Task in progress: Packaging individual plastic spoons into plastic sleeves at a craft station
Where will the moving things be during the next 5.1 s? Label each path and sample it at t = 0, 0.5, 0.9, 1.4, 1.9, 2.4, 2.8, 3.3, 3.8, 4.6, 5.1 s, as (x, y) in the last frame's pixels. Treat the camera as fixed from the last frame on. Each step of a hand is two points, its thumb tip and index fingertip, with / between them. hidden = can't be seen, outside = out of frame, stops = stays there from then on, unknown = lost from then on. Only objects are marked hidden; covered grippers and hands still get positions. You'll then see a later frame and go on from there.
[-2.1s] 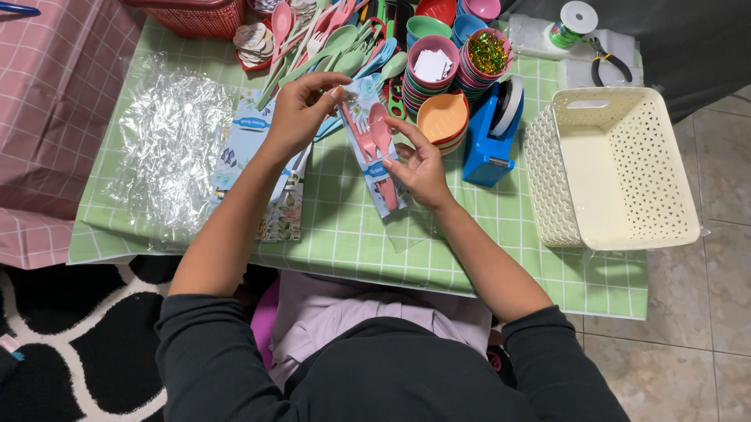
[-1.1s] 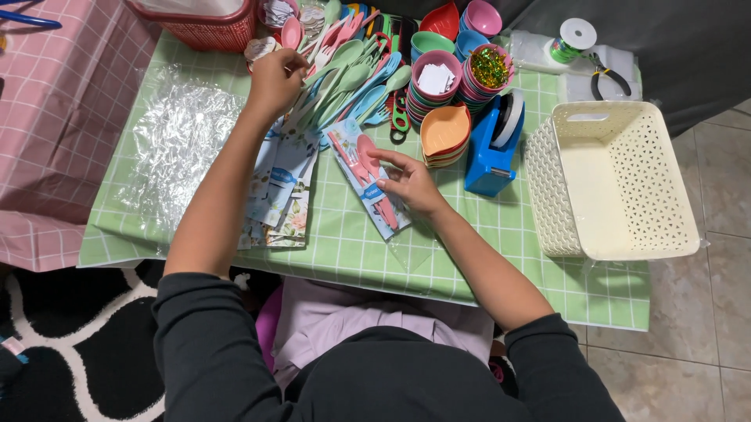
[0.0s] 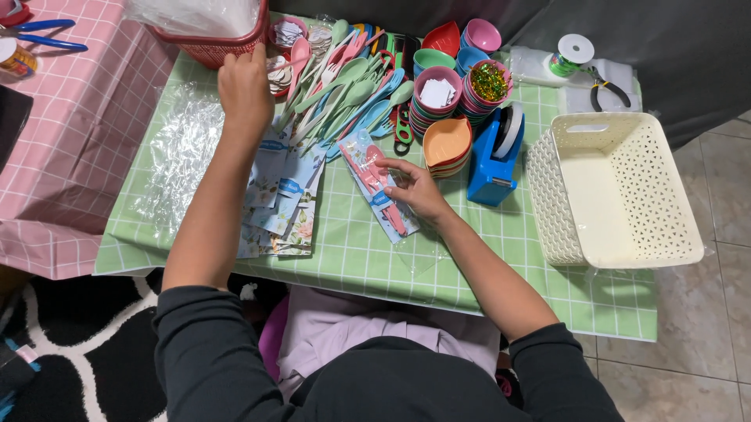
pink cutlery set on floral card in clear sleeve: (378, 185) (377, 182) (380, 176) (380, 176) (380, 176) (380, 174) (379, 174) (379, 173) (378, 174) (379, 174) (381, 165)
long thin pink plastic stick: hidden (326, 71) (298, 84) (303, 94) (334, 121) (338, 123) (338, 127) (346, 134) (353, 147) (368, 168) hidden
left hand: (252, 73)/(258, 47) (339, 108)/(339, 104) (317, 100)/(300, 82) (323, 108)/(308, 93) (338, 116)/(320, 94) (343, 119)/(338, 106) (328, 110)/(337, 109) (340, 118)/(341, 113) (339, 116)/(336, 103) (347, 122)/(351, 112) (358, 134)/(347, 102)
right hand: (383, 190)/(377, 163) (377, 193)/(376, 156) (381, 188)/(381, 151) (384, 185)/(383, 151) (387, 183)/(387, 149) (389, 181)/(387, 153) (388, 184)/(387, 151) (383, 187)/(387, 148) (384, 187)/(386, 152) (383, 189)/(386, 148) (386, 181)/(395, 139)

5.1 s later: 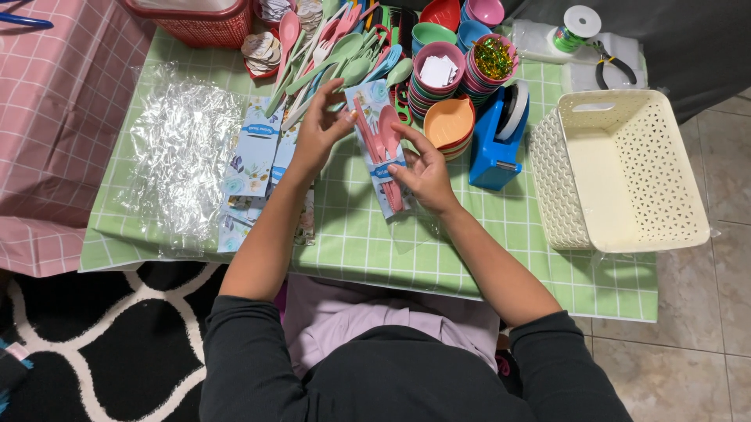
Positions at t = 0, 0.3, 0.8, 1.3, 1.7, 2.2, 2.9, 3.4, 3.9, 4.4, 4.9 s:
pink cutlery set on floral card in clear sleeve: (379, 149) (381, 145) (375, 128) (381, 121) (411, 115) (399, 130) (408, 129) (413, 131) (412, 123) (407, 111) (407, 100)
left hand: (354, 115)/(341, 80) (371, 129)/(372, 104) (363, 118)/(359, 91) (369, 123)/(369, 81) (403, 102)/(403, 62) (395, 113)/(391, 80) (405, 135)/(411, 117) (409, 139)/(414, 111) (408, 134)/(409, 112) (401, 125)/(399, 102) (402, 134)/(397, 97)
right hand: (385, 166)/(393, 120) (385, 164)/(395, 120) (392, 160)/(407, 118) (453, 123)/(457, 91) (447, 59)/(430, 50) (409, 93)/(409, 86) (437, 69)/(438, 60) (430, 98)/(436, 90) (438, 83)/(435, 78) (431, 107)/(441, 74) (432, 93)/(435, 86)

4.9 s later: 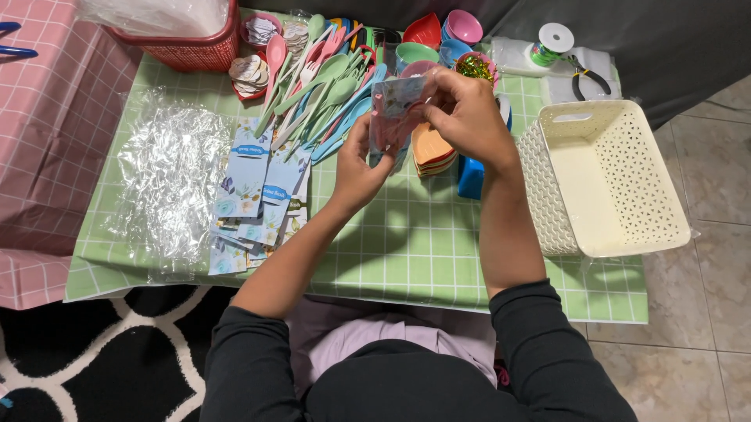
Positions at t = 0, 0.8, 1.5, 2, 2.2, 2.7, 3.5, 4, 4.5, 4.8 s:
pink cutlery set on floral card in clear sleeve: (397, 117) (389, 115) (378, 116) (370, 108) (371, 106) (375, 110) (380, 126) (392, 112) (397, 127) (420, 105)
left hand: (392, 150)/(386, 114) (385, 140)/(369, 114) (375, 136)/(330, 94) (361, 131)/(324, 97) (362, 130)/(326, 90) (371, 137)/(340, 95) (378, 137)/(352, 107) (385, 137)/(372, 102) (378, 134)/(382, 113) (392, 155)/(406, 124)
right hand: (421, 110)/(422, 102) (394, 106)/(403, 75) (394, 115)/(384, 79) (386, 109)/(378, 85) (379, 104)/(381, 91) (383, 89)/(384, 85) (385, 112)/(382, 86) (412, 81)/(426, 44) (420, 85)/(438, 32) (461, 49)/(509, 5)

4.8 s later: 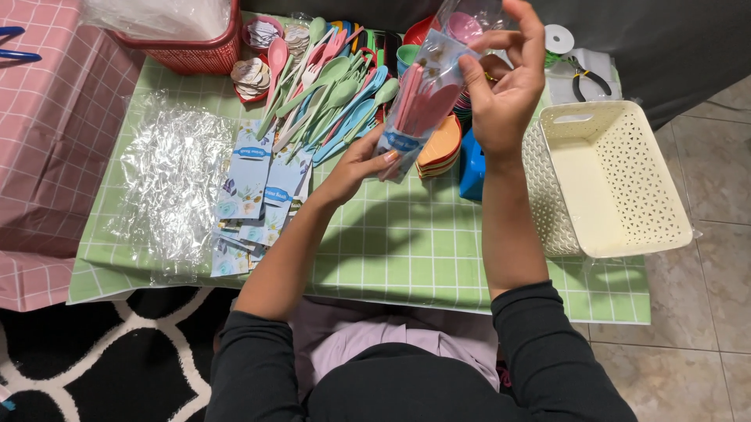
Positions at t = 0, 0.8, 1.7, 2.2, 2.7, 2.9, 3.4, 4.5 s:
pink cutlery set on floral card in clear sleeve: (421, 105) (431, 70) (433, 73) (440, 73) (466, 86) (470, 93) (473, 93) (343, 79)
left hand: (394, 155)/(408, 125) (394, 143)/(368, 106) (394, 142)/(375, 109) (389, 137)/(386, 122) (394, 141)/(389, 133) (395, 142)/(388, 137) (370, 130)/(363, 130) (379, 130)/(362, 114)
right hand: (462, 50)/(510, 6) (448, 58)/(481, 24) (449, 62)/(490, 18) (465, 53)/(499, 11) (513, 33)/(533, 7) (533, 29)/(539, 32) (558, 29)/(556, 26) (386, 131)/(394, 114)

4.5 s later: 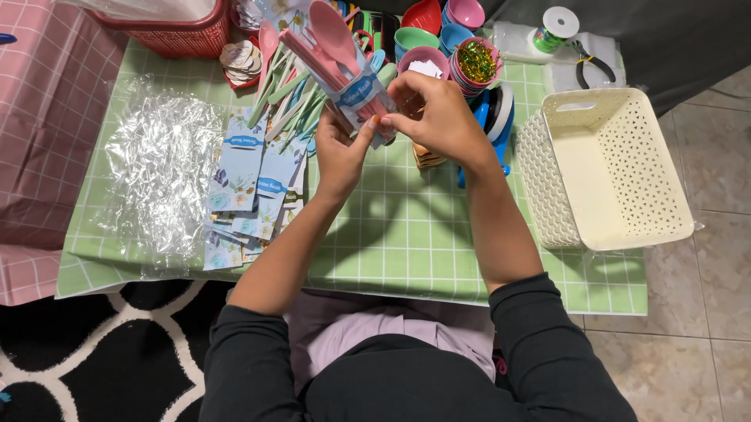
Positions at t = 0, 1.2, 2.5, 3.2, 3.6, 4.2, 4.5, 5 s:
pink cutlery set on floral card in clear sleeve: (337, 64) (396, 86) (415, 120) (415, 131) (409, 131) (392, 125) stops
left hand: (375, 118)/(358, 102) (400, 146)/(390, 107) (387, 112)/(379, 87) (406, 71)/(399, 81) (415, 74)/(381, 78) (415, 77)/(384, 72) (407, 70)/(385, 64) (400, 67)/(387, 53)
right hand: (383, 120)/(391, 102) (402, 81)/(415, 68) (431, 72)/(440, 78) (439, 77)/(444, 77) (436, 76)/(448, 70) (419, 78)/(431, 83) (420, 80)/(428, 84) (432, 67)/(426, 74)

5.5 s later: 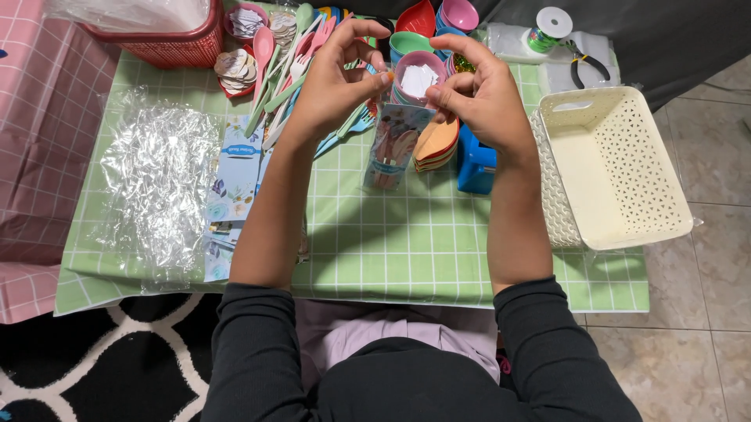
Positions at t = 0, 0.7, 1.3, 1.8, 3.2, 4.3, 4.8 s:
pink cutlery set on floral card in clear sleeve: (395, 141) (394, 137) (395, 147) (406, 133) (390, 178) (393, 197) (395, 198)
left hand: (388, 77)/(387, 37) (403, 95)/(396, 91) (395, 85)/(396, 76) (385, 59)/(388, 56) (394, 131)/(397, 141) (400, 152)/(406, 151) (400, 151)/(406, 152)
right hand: (427, 90)/(430, 45) (447, 93)/(422, 101) (424, 87)/(425, 95) (425, 82)/(431, 91) (515, 186)/(515, 175) (499, 156)/(504, 139) (496, 156)/(507, 143)

